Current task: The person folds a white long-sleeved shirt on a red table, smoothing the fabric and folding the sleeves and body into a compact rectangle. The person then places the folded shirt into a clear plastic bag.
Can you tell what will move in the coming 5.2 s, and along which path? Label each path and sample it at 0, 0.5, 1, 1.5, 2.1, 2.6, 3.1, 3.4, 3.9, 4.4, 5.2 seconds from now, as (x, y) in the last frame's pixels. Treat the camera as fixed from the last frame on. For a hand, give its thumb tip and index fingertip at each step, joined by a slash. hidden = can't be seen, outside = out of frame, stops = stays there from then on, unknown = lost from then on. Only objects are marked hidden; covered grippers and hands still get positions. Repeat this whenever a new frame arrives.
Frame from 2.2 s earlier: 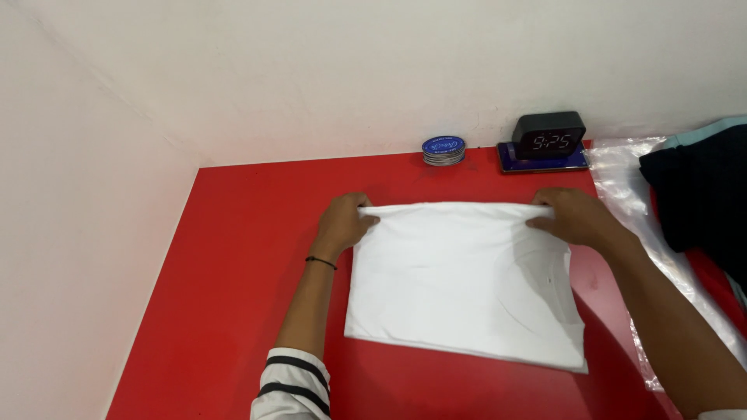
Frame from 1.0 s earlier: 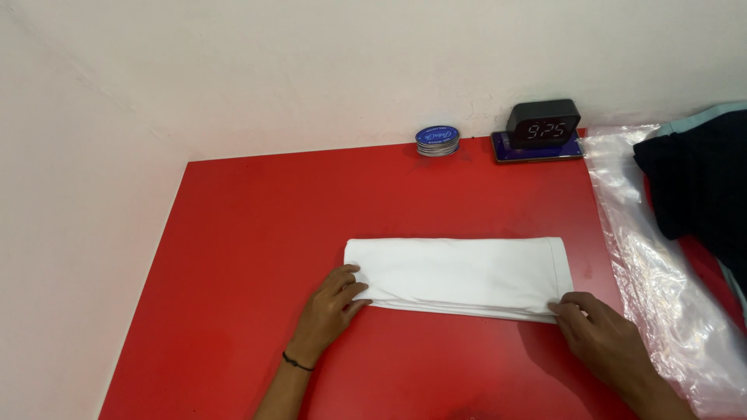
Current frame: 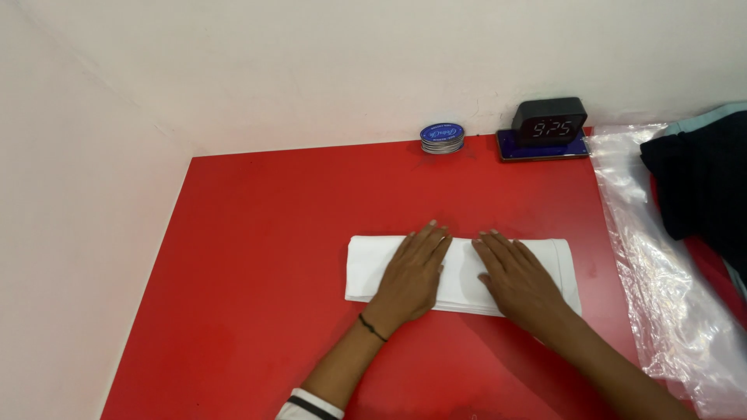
white folded shirt: (461, 274) (462, 275) (458, 275) (459, 274) (459, 273) (485, 222) stops
left hand: (439, 265)/(451, 237) (418, 277)/(406, 239) (388, 272)/(363, 234) (443, 270)/(448, 236) (414, 268)/(403, 230) (399, 212)/(401, 193) (381, 213)/(372, 226) (383, 230)/(372, 232) (433, 243)/(433, 242) (442, 254)/(442, 248) (441, 234)/(427, 201)
right hand: (484, 274)/(477, 244) (479, 281)/(476, 245) (521, 280)/(536, 236) (477, 283)/(473, 246) (516, 297)/(529, 250) (539, 236)/(548, 197) (539, 235)/(547, 196) (539, 236)/(547, 196) (538, 235)/(547, 196) (536, 234)/(544, 197) (506, 238)/(516, 201)

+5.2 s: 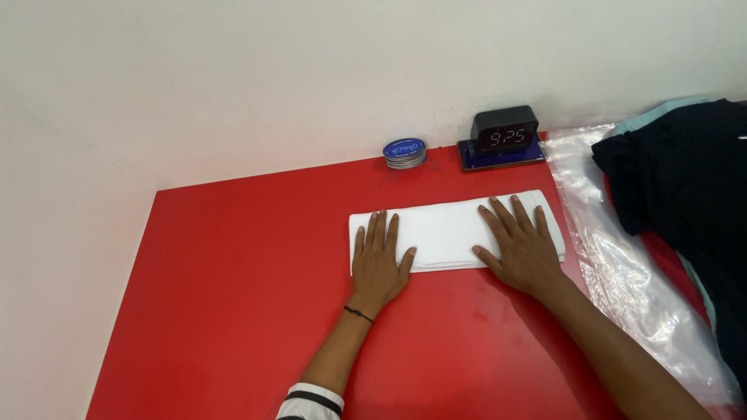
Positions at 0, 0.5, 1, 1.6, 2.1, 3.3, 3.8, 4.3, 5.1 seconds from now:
clear plastic zip bag: hidden hidden (613, 252) (636, 269) (628, 274) (471, 291) (331, 263) (304, 262) (284, 269)
left hand: (412, 249)/(396, 217) (427, 246)/(408, 212) (424, 244)/(406, 211) (422, 244)/(405, 212) (422, 244)/(404, 212) (389, 303)/(378, 299) (362, 275)/(342, 243) (365, 286)/(361, 253) (344, 290)/(335, 258)
right hand: (476, 247)/(483, 210) (487, 240)/(494, 206) (582, 251)/(599, 229) (646, 240)/(640, 238) (634, 254)/(627, 253) (508, 255)/(514, 225) (471, 289)/(463, 257) (465, 294)/(457, 264) (381, 249)/(379, 251)

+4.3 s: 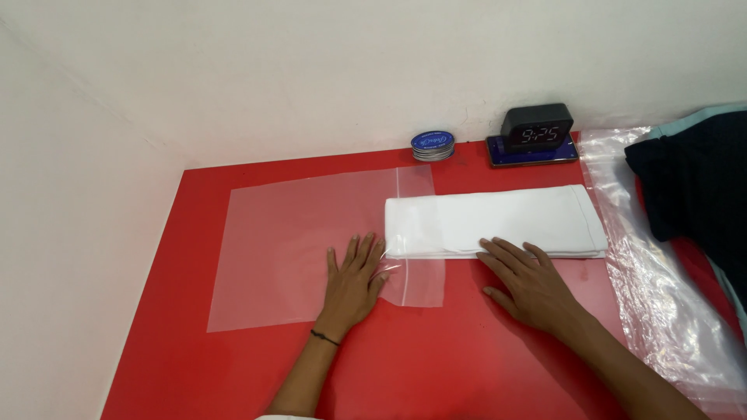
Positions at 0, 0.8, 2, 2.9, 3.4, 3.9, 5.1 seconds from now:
white folded shirt: (493, 224) (493, 224) (497, 228) (481, 241) (454, 248) (462, 248) (363, 275)
clear plastic zip bag: (327, 247) (308, 252) (286, 245) stops
left hand: (386, 275)/(383, 241) (365, 277)/(357, 245) (363, 272)/(353, 247) (348, 266)/(353, 244) (346, 265)/(349, 241) (356, 268)/(352, 243) (363, 268)/(356, 243)
right hand: (485, 289)/(479, 259) (406, 238)/(402, 240) (423, 258)/(418, 229) (430, 245)/(420, 232) (392, 275)/(383, 262) (496, 228)/(499, 208) (431, 275)/(417, 243)

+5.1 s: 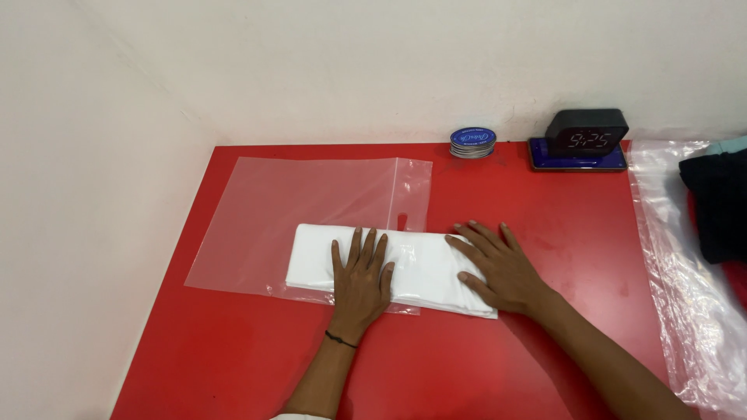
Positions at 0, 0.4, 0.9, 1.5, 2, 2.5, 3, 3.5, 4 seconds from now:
white folded shirt: (391, 268) (357, 267) (364, 274) (352, 270) (379, 295) (354, 289) (368, 286) (347, 268) (337, 261)
clear plastic zip bag: (315, 231) (317, 231) (340, 232) (341, 233) (370, 254) (366, 251) (397, 252) (390, 245) (386, 246)
left hand: (392, 262)/(386, 236) (389, 263)/(387, 236) (404, 274)/(404, 247) (375, 263)/(376, 235) (306, 247)/(288, 229) (306, 246)/(282, 226) (295, 249)/(281, 234) (299, 247)/(276, 233) (293, 245)/(275, 233)
right hand: (461, 275)/(448, 241) (422, 274)/(415, 241) (442, 297)/(427, 259) (426, 292)/(411, 253) (454, 345)/(431, 289) (424, 330)/(405, 277) (435, 360)/(420, 286) (401, 336)/(393, 268) (390, 327)/(374, 262)

